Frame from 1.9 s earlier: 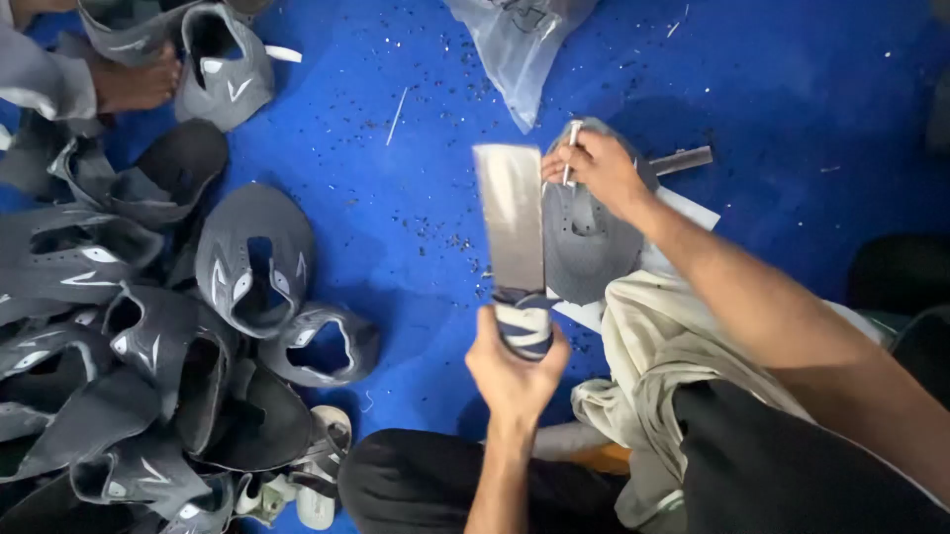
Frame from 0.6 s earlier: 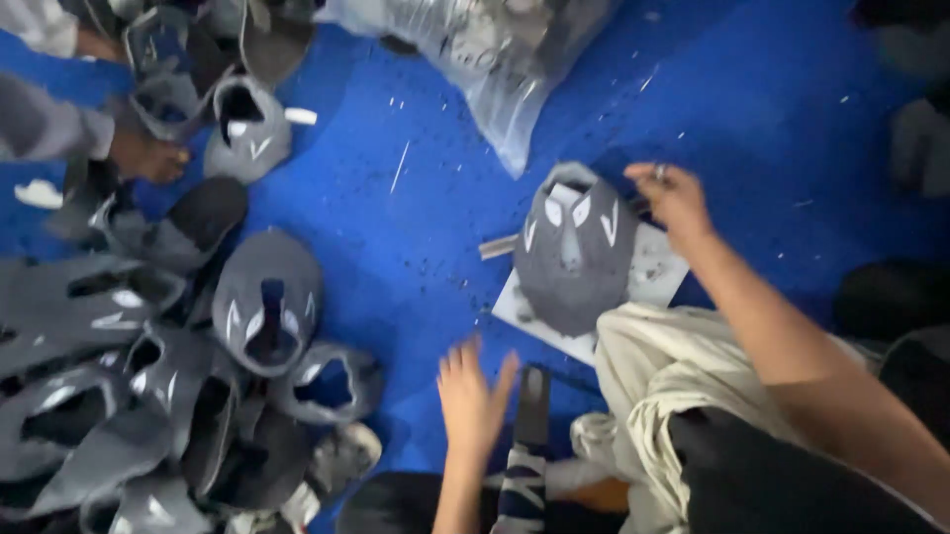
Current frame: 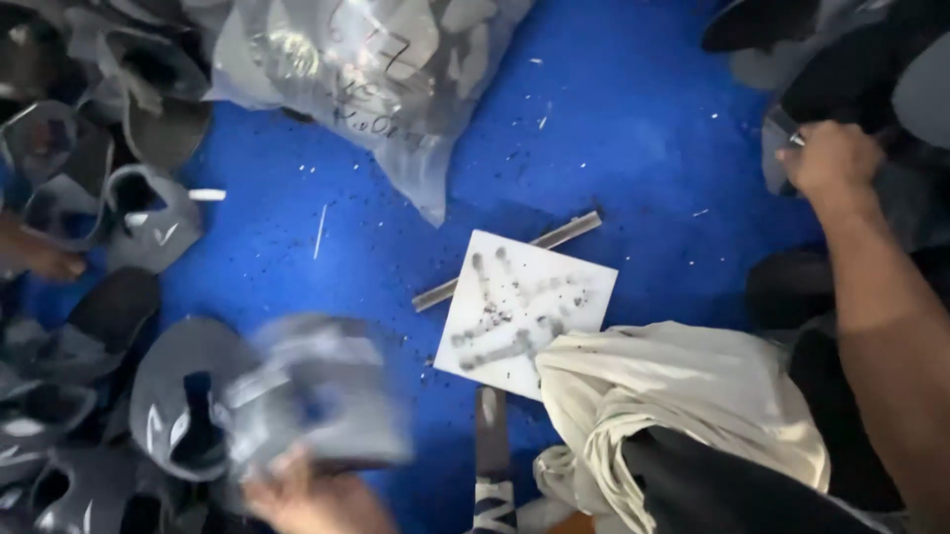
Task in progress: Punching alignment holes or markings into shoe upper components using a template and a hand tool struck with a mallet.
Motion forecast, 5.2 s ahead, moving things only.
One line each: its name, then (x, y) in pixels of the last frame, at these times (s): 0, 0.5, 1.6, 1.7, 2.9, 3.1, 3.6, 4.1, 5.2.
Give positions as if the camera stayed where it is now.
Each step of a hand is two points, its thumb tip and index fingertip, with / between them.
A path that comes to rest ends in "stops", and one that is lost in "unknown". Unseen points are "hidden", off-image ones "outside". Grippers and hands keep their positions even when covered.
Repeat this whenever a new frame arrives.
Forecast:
flat metal striking bar with wrapped handle: (493, 467) (493, 467) (493, 467) (484, 447) outside (480, 330) (386, 517) (385, 519) (419, 369)
thin metal hole punch: (796, 139) (559, 280) (513, 237) (509, 253) (512, 248) (511, 248) (510, 250) (504, 231) (480, 249)
dark gray shoe upper with white marks: (809, 119) (458, 332) (474, 289) stops
left hand: (295, 442)/(258, 435) (415, 315)/(419, 307) (531, 483)/(473, 439) (525, 492)/(481, 465) (488, 423)/(440, 428) (525, 385)/(497, 368) (498, 398)/(461, 399) (498, 375)/(467, 380) (494, 414)/(466, 413)
right hand: (772, 155)/(797, 140) (528, 312)/(552, 269) (510, 246)/(498, 241) (505, 256)/(499, 262) (507, 256)/(501, 258) (522, 275)/(506, 268) (505, 254)/(496, 255) (497, 236)/(494, 240) (479, 251)/(474, 252)

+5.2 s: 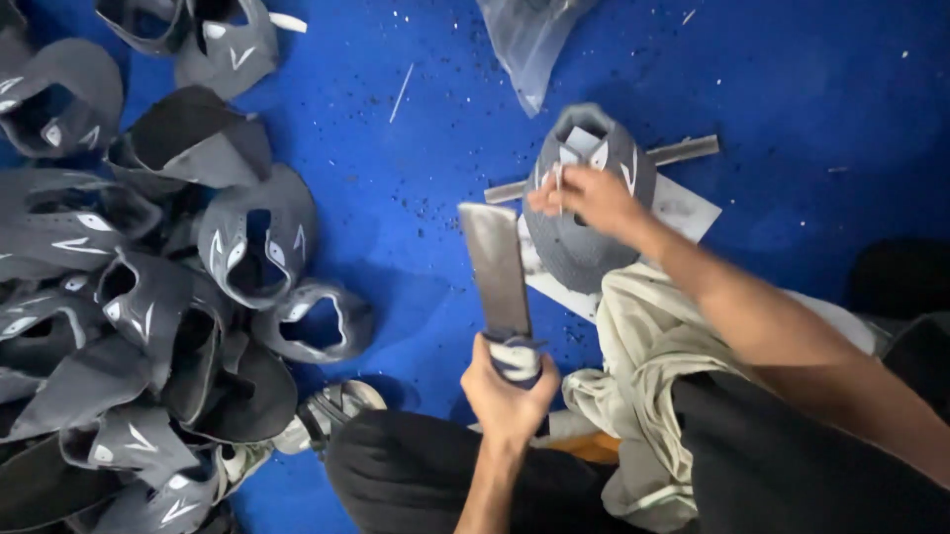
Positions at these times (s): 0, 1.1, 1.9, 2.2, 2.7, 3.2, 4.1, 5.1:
flat metal striking bar with wrapped handle: (500, 294) (550, 265) (489, 274) (543, 257) (541, 242) (524, 398) stops
thin metal hole punch: (558, 187) hidden (574, 163) (600, 161) (642, 157) (682, 153) (784, 186) (706, 167)
dark gray shoe upper with white marks: hidden hidden hidden hidden hidden hidden (653, 161) (591, 182)
left hand: (551, 356)/(521, 349) (561, 337)/(533, 323) (549, 332)/(506, 314) (556, 324)/(526, 301) (550, 291)/(520, 281) (515, 273)/(473, 260) (597, 300)/(504, 240) (540, 237)/(557, 201)
right hand: (557, 188)/(551, 188) (559, 207)/(551, 202) (569, 151)/(564, 158) (566, 206)/(557, 186) (565, 164)/(547, 172) (638, 169)/(625, 158) (733, 178)/(739, 155) (637, 158)/(608, 144)

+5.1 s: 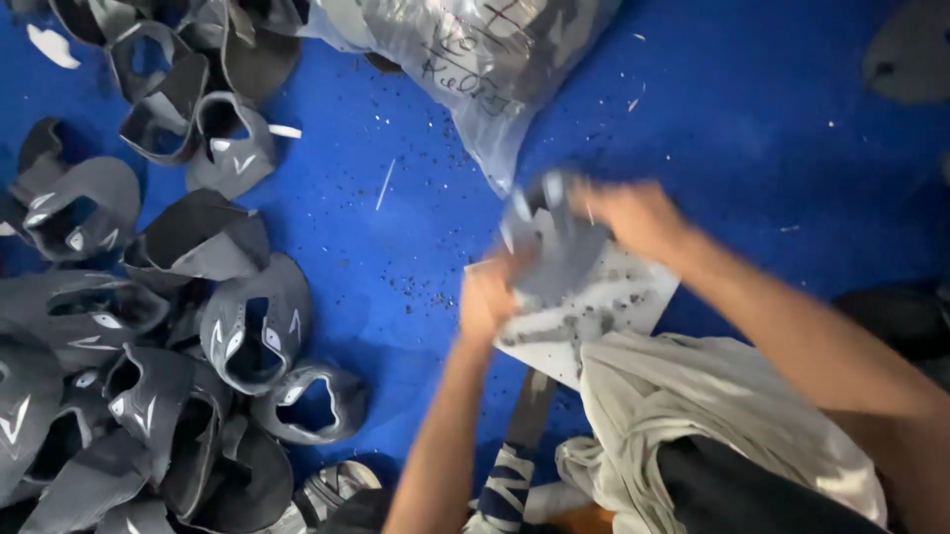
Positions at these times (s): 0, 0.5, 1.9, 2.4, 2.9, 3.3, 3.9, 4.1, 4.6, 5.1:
flat metal striking bar with wrapped handle: (515, 449) (515, 449) (515, 449) (515, 449) (512, 411) (563, 316) (383, 475) (564, 305) (559, 304) (549, 328)
thin metal hole punch: (662, 216) (649, 210) hidden (622, 232) (576, 241) (580, 236) (585, 229) (584, 230) (581, 234) (579, 238)
dark gray shoe upper with white marks: (552, 237) (534, 234) (559, 255) (560, 263) stops
left hand: (516, 288)/(530, 254) (512, 283)/(472, 243) (543, 334)/(566, 308) (569, 405)/(557, 359) (538, 485)/(505, 454) (568, 381)/(543, 367) (542, 399)/(482, 381) (574, 378)/(542, 351) (566, 358)/(536, 347) (559, 360)/(536, 352)
right hand: (599, 210)/(571, 200) (664, 215)/(637, 199) (624, 326)/(600, 290) (609, 241)/(602, 225) (575, 250)/(568, 252) (583, 273)/(566, 265) (578, 236)/(570, 238) (593, 265)/(567, 257) (582, 254)/(565, 248) (574, 242)/(563, 236)

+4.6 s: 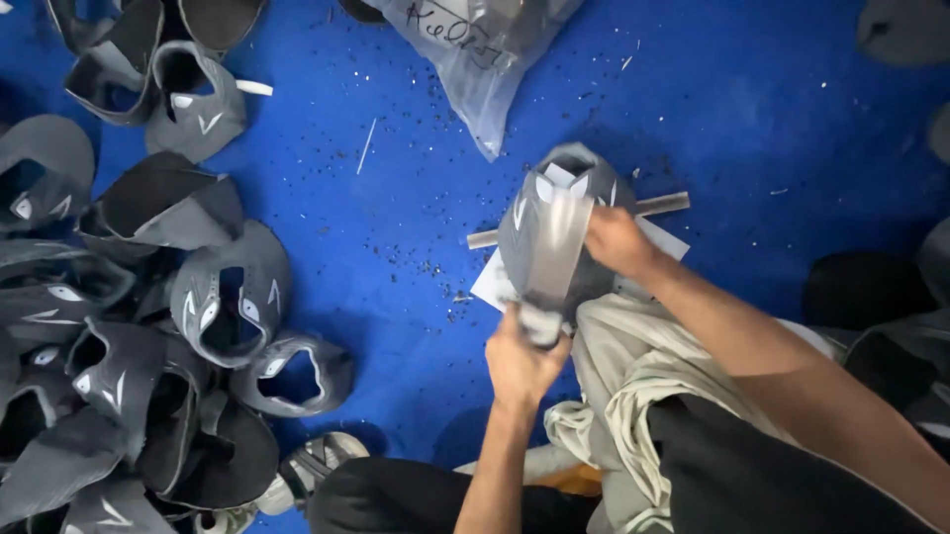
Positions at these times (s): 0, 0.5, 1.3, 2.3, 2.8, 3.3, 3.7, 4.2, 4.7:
flat metal striking bar with wrapped handle: (554, 270) (541, 295) (510, 291) (408, 383) (420, 316) (444, 293) (485, 258) (500, 308) (503, 391)
thin metal hole punch: (574, 195) (572, 199) (607, 129) (544, 180) (549, 168) (552, 152) (551, 141) (577, 154) (757, 150)
left hand: (560, 326)/(529, 315) (551, 328)/(527, 319) (543, 349)/(518, 335) (526, 356)/(481, 349) (525, 350)/(490, 341) (526, 330)/(495, 323) (536, 321)/(506, 311) (530, 374)/(497, 345) (519, 223)/(485, 212)
right hand: (575, 216)/(557, 210) (566, 204)/(555, 198) (592, 137)/(585, 140) (536, 188)/(530, 193) (541, 170)/(534, 175) (544, 150)/(540, 155) (539, 147)/(539, 154) (562, 166)/(555, 166) (733, 161)/(727, 147)

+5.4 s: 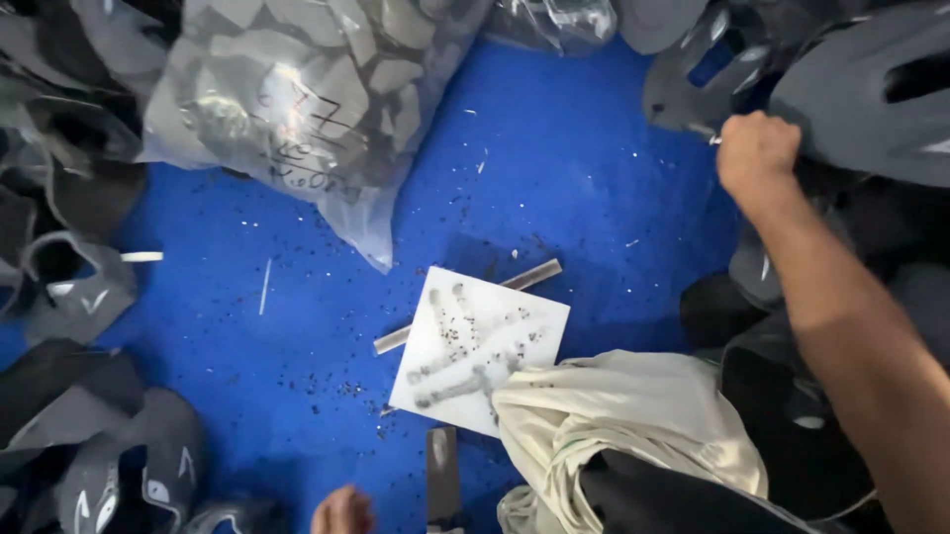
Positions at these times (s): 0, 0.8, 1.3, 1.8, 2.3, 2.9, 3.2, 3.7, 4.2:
flat metal striking bar with wrapped handle: (442, 482) (442, 482) (442, 482) (442, 482) (442, 482) (426, 498) (290, 495) (375, 408) (423, 381)
thin metal hole punch: (714, 139) (594, 171) (507, 280) (518, 301) (526, 315) (469, 292) (475, 307) (474, 282) (481, 265)
light gray mesh shoe upper with pale blue lining: hidden (535, 97) (430, 335) (459, 320) (463, 310) (460, 321) stops
dark gray shoe upper with white marks: (868, 96) (584, 206) stops
left hand: (343, 491)/(355, 494) (489, 385)/(437, 344) (408, 322)/(398, 306) (446, 408)/(459, 365) (508, 423)/(488, 377) outside/(439, 528) (453, 521)/(365, 485) (470, 449)/(442, 451) (482, 432)/(454, 427)
right hand: (739, 142)/(740, 142) (547, 161)/(531, 136) (488, 331)/(456, 270) (563, 350)/(519, 321) (529, 322)/(512, 314) (465, 301)/(462, 303) (474, 319)/(459, 308) (468, 274)/(466, 282) (467, 275)/(462, 279)

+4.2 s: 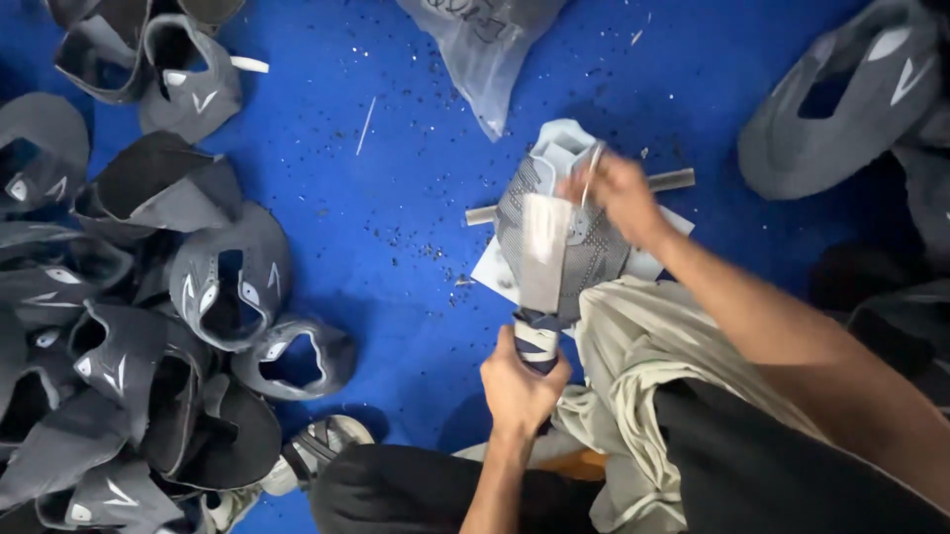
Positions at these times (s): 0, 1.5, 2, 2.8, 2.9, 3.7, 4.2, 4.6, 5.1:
flat metal striking bar with wrapped handle: (542, 279) (292, 483) (477, 311) (441, 296) (325, 435) (482, 331) (405, 480) (511, 271) (503, 274)
thin metal hole punch: (589, 175) (575, 143) (582, 146) (540, 190) (543, 191) (538, 200) (547, 169) (550, 160) (551, 170)
left hand: (559, 347)/(531, 335) (550, 364)/(489, 348) (525, 359)/(500, 347) (529, 360)/(489, 356) (531, 382)/(475, 374) (537, 321)/(507, 313) (532, 385)/(464, 382) (537, 338)/(508, 328) (544, 333)/(512, 321)
right hand: (571, 182)/(562, 186) (571, 142)/(564, 149) (590, 125)/(579, 133) (535, 187)/(528, 192) (535, 197)/(527, 202) (544, 202)/(534, 205) (540, 177)/(533, 178) (544, 162)/(535, 164) (558, 189)/(529, 176)

